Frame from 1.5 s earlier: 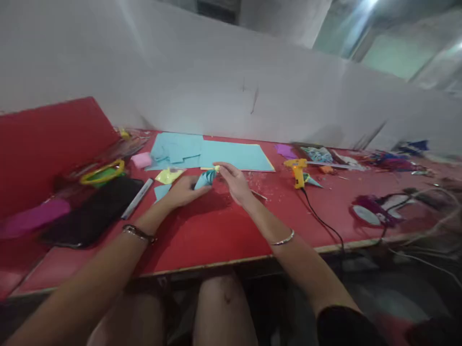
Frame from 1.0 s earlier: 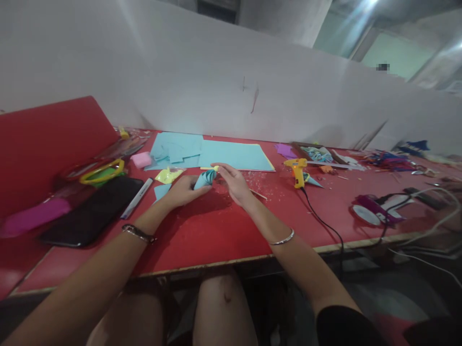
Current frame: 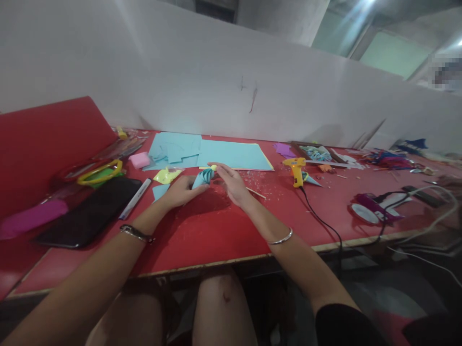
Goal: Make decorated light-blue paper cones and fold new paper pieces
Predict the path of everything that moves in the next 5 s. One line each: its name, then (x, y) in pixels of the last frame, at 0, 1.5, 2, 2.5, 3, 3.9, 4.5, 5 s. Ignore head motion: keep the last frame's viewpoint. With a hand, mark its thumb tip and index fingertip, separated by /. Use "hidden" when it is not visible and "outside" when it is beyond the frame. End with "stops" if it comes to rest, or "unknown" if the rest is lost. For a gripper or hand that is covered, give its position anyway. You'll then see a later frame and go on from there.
light-blue paper cone with swirl and yellow ball top: (202, 179) (199, 178) (199, 177) (193, 171) stops
left hand: (208, 186)/(198, 192) (206, 182)/(194, 191) (205, 181)/(194, 191) (197, 167)/(201, 181) (199, 168)/(206, 178) stops
right hand: (217, 167)/(209, 165) (218, 166)/(208, 158) (215, 167)/(206, 157) (217, 165)/(211, 160) (208, 180)/(205, 177) (208, 178)/(208, 179) (211, 172)/(213, 174) (215, 169)/(210, 170)

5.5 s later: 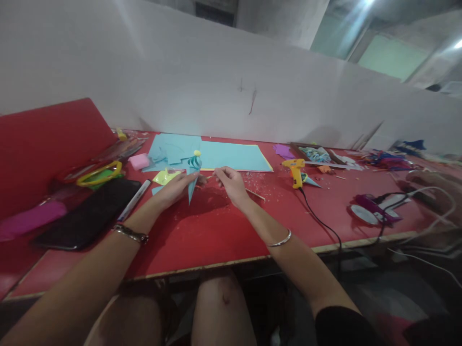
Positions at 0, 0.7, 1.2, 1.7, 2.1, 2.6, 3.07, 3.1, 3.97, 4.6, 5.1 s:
light-blue paper cone with swirl and yellow ball top: (193, 173) (194, 173) (194, 174) (195, 173) (195, 174) (199, 177) stops
small yellow decoration strip: (203, 180) (204, 180) (204, 180) (205, 180) (204, 180) (206, 186) (208, 188) (208, 188) (209, 188) hidden hidden
left hand: (200, 174)/(205, 182) (199, 173)/(205, 182) (200, 174)/(207, 182) (202, 175)/(208, 182) (202, 175)/(208, 182) (203, 175)/(215, 184) (205, 178)/(215, 186) (205, 178)/(215, 186) (205, 178)/(213, 186) (207, 185)/(212, 189) (207, 184)/(210, 188)

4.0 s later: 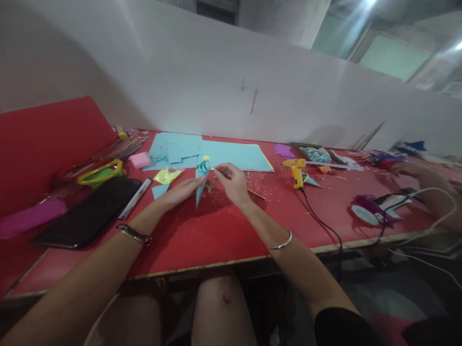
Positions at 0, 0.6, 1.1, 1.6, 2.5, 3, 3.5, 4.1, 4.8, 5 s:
left hand: (206, 177)/(214, 185) (208, 185)/(213, 188) (208, 183)/(211, 187) (208, 183)/(209, 188) (209, 185)/(211, 190) stops
right hand: (215, 171)/(215, 170) (213, 171)/(213, 170) (210, 174)/(209, 172) (207, 177)/(203, 174) (210, 175)/(206, 175) (209, 176)/(207, 175) (209, 176)/(207, 176) (210, 173)/(207, 176) (209, 175)/(207, 177) (208, 176)/(207, 177)

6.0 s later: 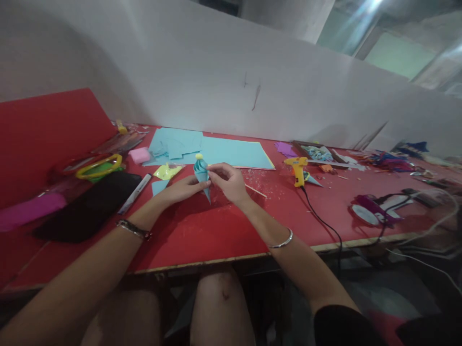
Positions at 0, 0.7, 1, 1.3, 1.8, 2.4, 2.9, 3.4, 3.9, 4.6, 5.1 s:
left hand: (211, 182)/(214, 182) (213, 181)/(215, 178) (213, 182)/(216, 179) (214, 182)/(217, 177) (215, 187)/(216, 185) (212, 185)/(215, 183) (212, 187)/(209, 192) stops
right hand: (209, 173)/(208, 171) (208, 172)/(210, 169) (207, 175)/(208, 167) (208, 174)/(208, 169) (215, 169)/(208, 166) (210, 172)/(207, 167) (212, 171)/(210, 172) (216, 165)/(217, 166) (220, 163)/(217, 161) (224, 160)/(218, 163) (219, 163)/(218, 163)

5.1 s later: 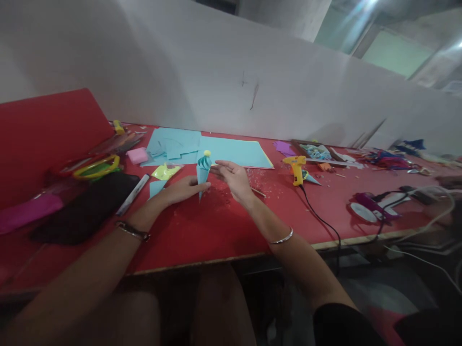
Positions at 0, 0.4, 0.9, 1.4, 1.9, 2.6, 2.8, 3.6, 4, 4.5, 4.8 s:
light-blue paper cone with swirl and yellow ball top: (203, 171) (204, 171) (203, 172) (203, 172) (202, 173) (203, 171) (192, 159) (189, 157) (188, 157) (189, 159) (196, 164)
small yellow decoration strip: hidden hidden hidden hidden hidden hidden (206, 178) (210, 170) (208, 169) (209, 172) (209, 179)
left hand: (211, 185)/(209, 192) (212, 185)/(206, 193) (213, 184)/(209, 192) (212, 185)/(208, 192) (213, 187)/(210, 191) (213, 187)/(211, 192) (204, 172)/(207, 177) (198, 162)/(202, 171) (198, 161)/(203, 171) (199, 164)/(202, 173) (202, 171)/(204, 183)
right hand: (218, 163)/(217, 163) (218, 166)/(216, 164) (222, 161)/(223, 161) (210, 172)/(208, 170) (210, 171)/(206, 171) (218, 166)/(212, 167) (214, 171)/(211, 167) (211, 173)/(212, 172) (214, 168)/(211, 170) (219, 163)/(219, 167) (216, 164)/(219, 167)

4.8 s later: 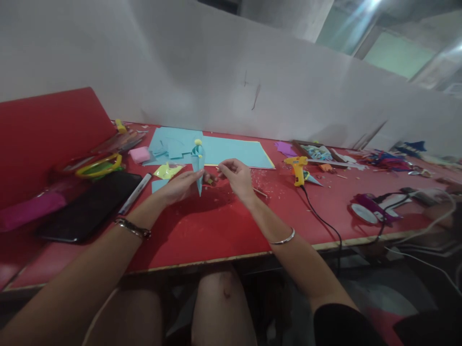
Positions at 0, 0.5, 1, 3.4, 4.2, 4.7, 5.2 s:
light-blue paper cone with swirl and yellow ball top: (199, 163) (204, 169) (205, 170) hidden (190, 156) (190, 157) (194, 159)
small yellow decoration strip: (212, 179) (209, 184) (208, 187) hidden (207, 170) (209, 169) (210, 172)
right hand: (219, 164)/(221, 166) (218, 165)/(219, 166) (220, 165)/(217, 163) (222, 166)/(214, 164) (210, 173)/(210, 168) (212, 172)/(208, 169) (214, 171)/(211, 172)

